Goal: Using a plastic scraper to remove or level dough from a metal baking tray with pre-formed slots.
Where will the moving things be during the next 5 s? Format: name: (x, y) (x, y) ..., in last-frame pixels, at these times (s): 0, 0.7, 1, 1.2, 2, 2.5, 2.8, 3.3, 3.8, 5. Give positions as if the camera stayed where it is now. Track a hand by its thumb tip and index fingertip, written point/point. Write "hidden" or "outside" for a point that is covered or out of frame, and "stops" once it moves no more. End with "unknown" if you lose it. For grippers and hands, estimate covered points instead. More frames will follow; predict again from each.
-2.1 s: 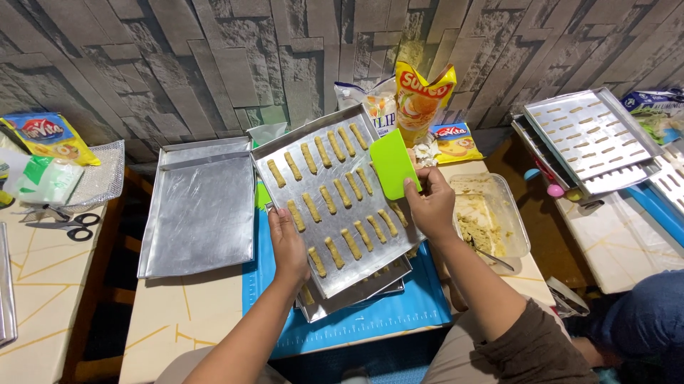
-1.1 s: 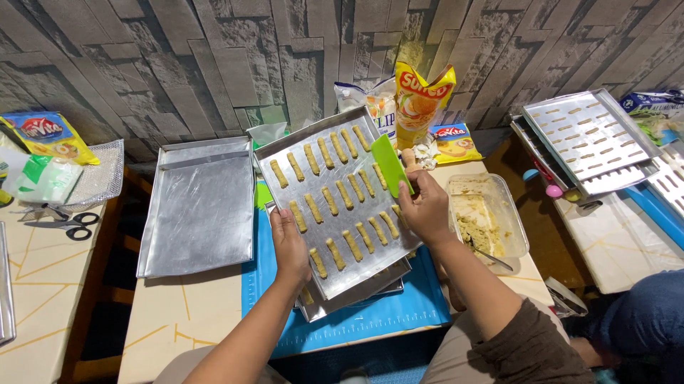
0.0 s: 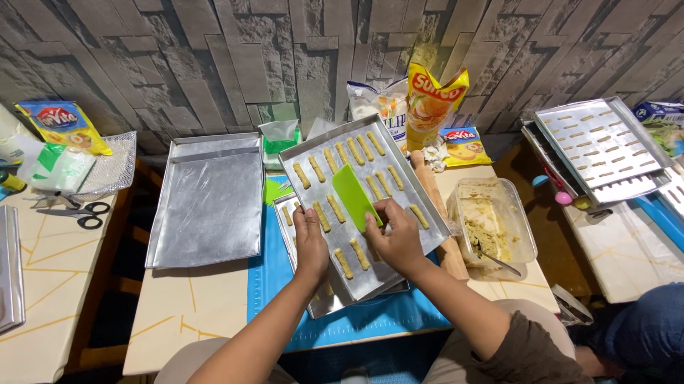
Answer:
metal baking tray with dough strips: (361, 203) (361, 203) (361, 200) (361, 200) (362, 201) (365, 199) (378, 204) (388, 213) (384, 210) (382, 217)
green plastic scraper: (355, 197) (352, 198) (342, 206) (344, 204) (339, 210) (332, 216) (344, 199) (354, 192) (352, 197) (360, 189)
left hand: (313, 208)/(326, 204) (317, 209)/(327, 206) (318, 209)/(327, 206) (318, 211)/(327, 207) (318, 210)/(328, 206) (320, 217)/(329, 212) (338, 228)/(344, 219) (348, 233)/(356, 225) (344, 228)/(352, 221) (342, 226)/(351, 227)
right hand: (364, 215)/(366, 213) (362, 217)/(363, 214) (354, 225)/(357, 223) (354, 224)/(356, 221) (352, 230)/(353, 227) (347, 234)/(349, 232) (357, 221)/(360, 219) (366, 214)/(371, 215) (361, 220)/(365, 220) (368, 208)/(371, 208)

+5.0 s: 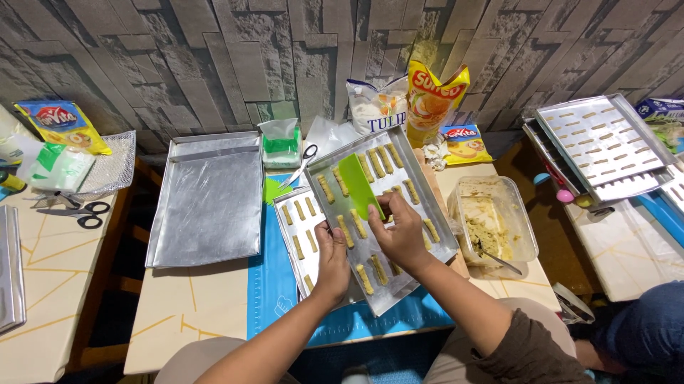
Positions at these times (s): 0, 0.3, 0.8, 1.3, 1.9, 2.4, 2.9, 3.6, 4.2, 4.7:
green plastic scraper: (359, 187) (363, 184) (372, 176) (380, 168) (379, 171) (383, 169) (395, 161) (383, 168) (391, 164) (394, 164)
left hand: (341, 225)/(350, 225) (340, 224)/(349, 224) (339, 225)/(349, 224) (340, 226)/(352, 224) (339, 226)/(349, 224) (335, 226)/(346, 225) (333, 226)/(345, 223) (332, 226)/(343, 221) stops
right hand: (367, 206)/(370, 206) (371, 203)/(373, 204) (380, 197)/(381, 197) (391, 189)/(395, 190) (388, 191)/(389, 190) (390, 189)/(393, 188) (407, 180)/(410, 179) (394, 184)/(397, 184) (402, 180)/(405, 181) (402, 182)/(405, 180)

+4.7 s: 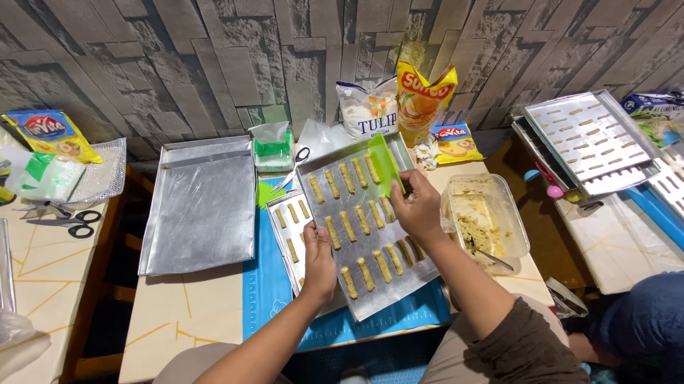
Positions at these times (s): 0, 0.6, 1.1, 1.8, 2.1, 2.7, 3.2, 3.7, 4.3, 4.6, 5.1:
metal baking tray with dough strips: (370, 220) (367, 219) (366, 219) (364, 216) (361, 216) (361, 216) (359, 215) (349, 209) (336, 200) (315, 187) (294, 179)
green plastic scraper: (385, 164) (396, 154) (388, 162) (395, 156) (398, 156) (409, 149) (403, 154) (393, 162) (387, 168) (383, 174) (370, 181)
left hand: (319, 229)/(330, 224) (315, 228)/(328, 225) (315, 227)/(327, 224) (311, 224)/(324, 222) (308, 224)/(321, 221) (305, 224)/(318, 222) (305, 225)/(317, 220) (295, 215)/(306, 209) (276, 208)/(284, 200) (256, 206)/(267, 199) (235, 202)/(250, 194)
right hand: (393, 182)/(395, 180) (406, 173)/(406, 174) (401, 177)/(403, 176) (406, 173)/(406, 173) (407, 172)/(410, 172) (418, 166)/(421, 166) (412, 169)/(414, 170) (402, 175)/(406, 174) (398, 181)/(401, 180) (391, 190)/(394, 189) (383, 198)/(385, 197)

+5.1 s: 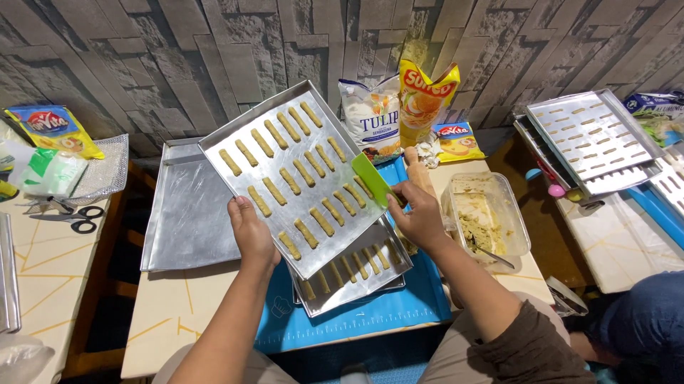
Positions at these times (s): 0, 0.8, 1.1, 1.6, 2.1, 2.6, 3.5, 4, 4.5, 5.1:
metal baking tray with dough strips: (297, 176) (299, 179) (302, 178) (299, 177) (198, 194) (192, 207) (244, 224) (333, 239) stops
green plastic scraper: (373, 179) (377, 175) (375, 176) (370, 178) (419, 170) (402, 181) (393, 185) stops
left hand: (238, 199)/(253, 192) (241, 199)/(254, 191) (243, 199)/(257, 191) (240, 196)/(256, 191) (127, 203)/(141, 196) (126, 207)/(127, 210) (188, 205)/(183, 207) (293, 203)/(302, 205) (296, 207)/(300, 200) (282, 211)/(275, 198)
right hand: (385, 196)/(387, 196) (394, 192)/(394, 191) (390, 193)/(392, 192) (382, 196)/(384, 194) (434, 176)/(439, 175) (418, 190)/(416, 184) (400, 203)/(391, 198) (398, 210)/(395, 211) (400, 215)/(397, 215) (397, 229)/(395, 224)

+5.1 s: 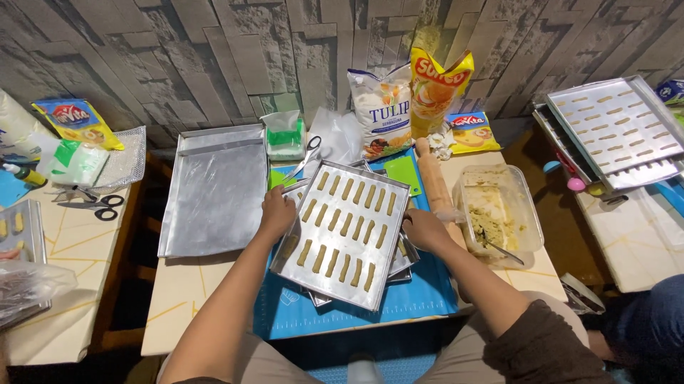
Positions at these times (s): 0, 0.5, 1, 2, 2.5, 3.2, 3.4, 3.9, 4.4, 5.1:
empty metal baking tray: (216, 197) (216, 197) (216, 197) (197, 205) (264, 214) (332, 239) (337, 244) (337, 240) (343, 239) (366, 214)
left hand: (290, 200)/(284, 188) (289, 211)/(283, 201) (290, 208)/(285, 198) (258, 205)/(256, 193) (325, 255)/(326, 234) (371, 245)/(367, 230) (309, 217)/(307, 201) (295, 219)/(286, 204) (294, 222)/(288, 203) (297, 212)/(289, 220)
right hand: (404, 220)/(402, 215) (400, 226)/(403, 229) (402, 229)/(404, 232) (421, 220)/(428, 231) (401, 205)/(395, 210) (402, 222)/(406, 207) (407, 220)/(409, 204) (401, 206)/(400, 200) (402, 203)/(404, 197) (424, 201)/(427, 204)

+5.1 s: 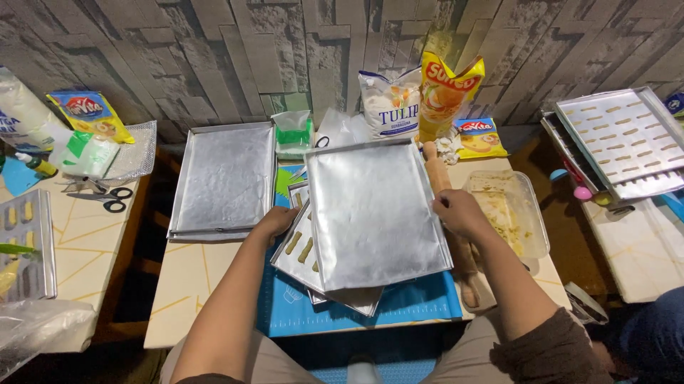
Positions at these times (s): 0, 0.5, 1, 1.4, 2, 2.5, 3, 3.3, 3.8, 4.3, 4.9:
metal baking tray with dough strips: (299, 254) (299, 254) (343, 238) (336, 242) (272, 234) (217, 195) (226, 196) (225, 199) (227, 199) (227, 193) (227, 193)
empty metal baking tray: (376, 213) (433, 132) (430, 135) (426, 134) (429, 131) (417, 142) (404, 151) (377, 189) (356, 258) (364, 264) (356, 264)
metal baking tray with dough strips: (299, 197) (299, 197) (407, 263) (400, 268) (344, 243) (281, 180) stops
metal baking tray: (317, 298) (317, 298) (318, 302) (308, 309) (251, 320) (231, 260) stops
left hand: (304, 210)/(296, 218) (315, 208)/(305, 223) (303, 195)/(319, 218) (287, 198)/(309, 216) (231, 195)/(254, 209) (180, 191)/(204, 206) (159, 194)/(177, 213) (154, 198)/(157, 219) (190, 181)/(169, 173) (334, 228)/(329, 219) (319, 243)/(310, 235)
right hand: (431, 203)/(434, 207) (484, 174)/(481, 178) (482, 174)/(480, 175) (484, 171)/(483, 174) (485, 172)/(482, 175) (478, 178)/(476, 188) (468, 183)/(468, 192) (443, 204)/(442, 206) (409, 245)/(415, 250) (414, 235)/(418, 236) (400, 240)/(407, 227)

